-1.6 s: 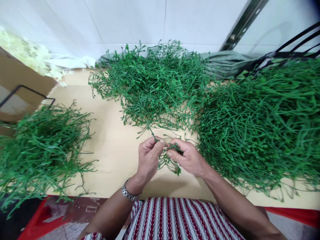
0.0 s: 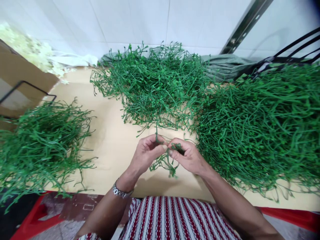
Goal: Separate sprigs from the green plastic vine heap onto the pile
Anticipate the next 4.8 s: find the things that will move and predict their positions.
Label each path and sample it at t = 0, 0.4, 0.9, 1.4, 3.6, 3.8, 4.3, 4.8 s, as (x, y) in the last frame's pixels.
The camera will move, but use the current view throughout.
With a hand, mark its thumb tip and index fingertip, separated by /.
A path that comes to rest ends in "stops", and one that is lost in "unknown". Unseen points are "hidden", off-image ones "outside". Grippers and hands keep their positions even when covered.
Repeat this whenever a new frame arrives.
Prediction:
branched green plastic vine stem: (164, 159) (165, 156) (159, 148) (165, 150) (149, 146) (151, 147) (151, 156) (160, 157)
small bunch of green plastic sprigs: (177, 147) (177, 148) (193, 144) (177, 143) hidden hidden hidden hidden
left hand: (168, 146)/(167, 147) (170, 151)/(168, 156) (164, 139)/(160, 143) (168, 135)/(163, 138) (140, 129)/(142, 132) (140, 131)/(142, 135) (132, 144)/(133, 137) (162, 155)/(167, 159)
right hand: (168, 151)/(171, 155) (166, 153)/(174, 156) (180, 145)/(180, 148) (165, 142)/(165, 142) (209, 128)/(198, 124) (168, 135)/(160, 134) (170, 146)/(169, 150) (178, 145)/(173, 142)

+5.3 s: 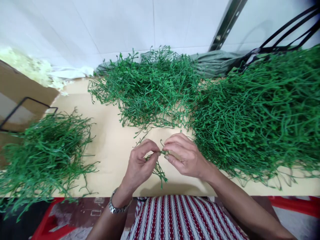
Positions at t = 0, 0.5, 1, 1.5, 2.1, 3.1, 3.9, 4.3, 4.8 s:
branched green plastic vine stem: (158, 163) (157, 156) (160, 152) (155, 154) (162, 161) (157, 164) (166, 160) (167, 162) (167, 164)
left hand: (158, 153)/(162, 157) (157, 151)/(162, 155) (158, 148)/(162, 152) (160, 148)/(162, 149) (160, 153)/(167, 155) (165, 160)/(170, 163) (168, 147)/(171, 147) (164, 148)/(169, 152) (166, 150)/(169, 156)
right hand: (168, 155)/(163, 152) (167, 153)/(164, 151) (168, 149)/(164, 150) (168, 149)/(162, 146) (167, 154)/(167, 156) (179, 151)/(178, 159) (168, 149)/(167, 150) (171, 149)/(171, 154) (172, 152)/(171, 153)

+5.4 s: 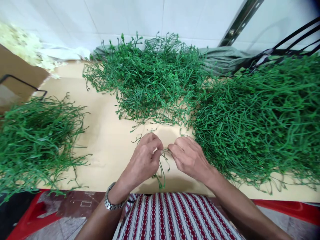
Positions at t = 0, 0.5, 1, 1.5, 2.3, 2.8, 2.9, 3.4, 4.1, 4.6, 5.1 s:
branched green plastic vine stem: (162, 164) (162, 163) (156, 162) (153, 164) (147, 172) (148, 175) (145, 173) (155, 150) (157, 157) (163, 159) (160, 153)
small bunch of green plastic sprigs: (175, 149) (173, 149) (177, 152) (178, 157) (181, 167) (185, 166) (179, 166) (172, 139) (173, 145) (177, 150) (174, 153)
left hand: (158, 150)/(162, 156) (160, 150)/(163, 154) (161, 151)/(165, 153) (160, 153)/(164, 159) (164, 169)/(165, 174) (166, 172)/(165, 176) (166, 166)/(165, 171) (164, 133)/(163, 135) (157, 140)/(158, 140) (162, 149)/(161, 144) (158, 148)/(163, 151)
right hand: (175, 149)/(172, 154) (168, 150)/(170, 156) (170, 153)/(169, 155) (170, 151)/(169, 155) (171, 169)/(170, 176) (168, 174)/(166, 180) (169, 171)/(168, 178) (160, 145)/(158, 137) (165, 147)/(162, 149) (166, 150)/(166, 151) (167, 153)/(162, 151)

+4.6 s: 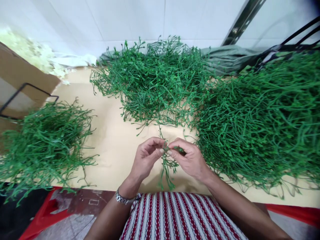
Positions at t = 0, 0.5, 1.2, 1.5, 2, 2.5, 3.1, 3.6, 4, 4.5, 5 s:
branched green plastic vine stem: (166, 160) (163, 154) (162, 150) (165, 152) (166, 158) (160, 158) (160, 163) (164, 153) (168, 161) (165, 159) (160, 163)
small bunch of green plastic sprigs: (179, 151) (177, 154) (173, 158) (172, 158) (177, 155) (176, 153) (174, 161) (178, 147) (180, 152) (178, 152) (178, 156)
left hand: (165, 150)/(164, 145) (161, 149)/(166, 151) (156, 154)/(167, 156) (159, 154)/(165, 156) (167, 157)/(164, 154) (166, 153)/(168, 156) (168, 157)/(164, 168) (166, 149)/(168, 145) (167, 153)/(167, 150) (165, 152)/(166, 154) (165, 158)/(168, 167)
right hand: (169, 151)/(169, 152) (170, 153)/(165, 151) (170, 160)/(155, 149) (169, 158)/(160, 150) (170, 158)/(167, 154) (171, 153)/(167, 147) (179, 159)/(177, 167) (169, 149)/(166, 147) (169, 152)/(168, 154) (170, 153)/(170, 155) (170, 161)/(177, 164)

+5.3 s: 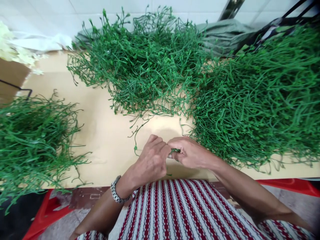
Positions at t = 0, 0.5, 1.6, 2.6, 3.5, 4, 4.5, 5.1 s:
branched green plastic vine stem: (158, 157) (162, 152) (158, 162) (159, 149) (149, 149) (148, 154) (140, 153) (150, 151)
small bunch of green plastic sprigs: (175, 151) (179, 139) (173, 150) (175, 140) (175, 145) (181, 142) (182, 145) (179, 143)
left hand: (162, 157)/(168, 161) (162, 141)/(165, 143) (172, 151)/(159, 161) (165, 142)/(160, 143) (168, 149)/(160, 160) (168, 146)/(169, 152) (172, 146)/(169, 149) (167, 141)/(161, 146)
right hand: (172, 153)/(179, 156) (168, 143)/(168, 144) (173, 151)/(173, 158) (164, 142)/(163, 143) (170, 150)/(172, 154) (170, 144)/(170, 147) (172, 144)/(169, 148) (169, 143)/(166, 143)

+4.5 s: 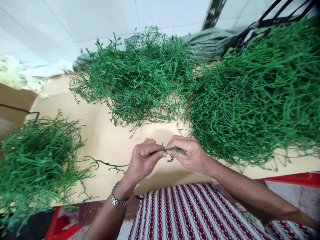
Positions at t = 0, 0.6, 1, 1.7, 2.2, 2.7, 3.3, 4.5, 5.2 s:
branched green plastic vine stem: (140, 162) (150, 159) (138, 163) (153, 156) (157, 154) (160, 155) (159, 153) (159, 151) (158, 150)
small bunch of green plastic sprigs: (179, 151) (176, 149) (173, 157) (183, 139) (173, 147) (171, 148) (194, 130) (175, 148) (172, 153)
left hand: (169, 153)/(167, 156) (165, 148)/(160, 154) (163, 157)/(161, 166) (163, 151)/(160, 157) (164, 144)/(161, 145) (162, 144)/(160, 149) (157, 135)/(154, 141) (153, 151)/(155, 150) (162, 156)/(158, 159)
right hand: (170, 150)/(167, 154) (167, 150)/(164, 150) (173, 157)/(172, 162) (175, 140)/(173, 143) (164, 149)/(164, 152) (163, 151)/(170, 156) (182, 130)/(176, 128) (164, 149)/(164, 149) (165, 153)/(163, 154)

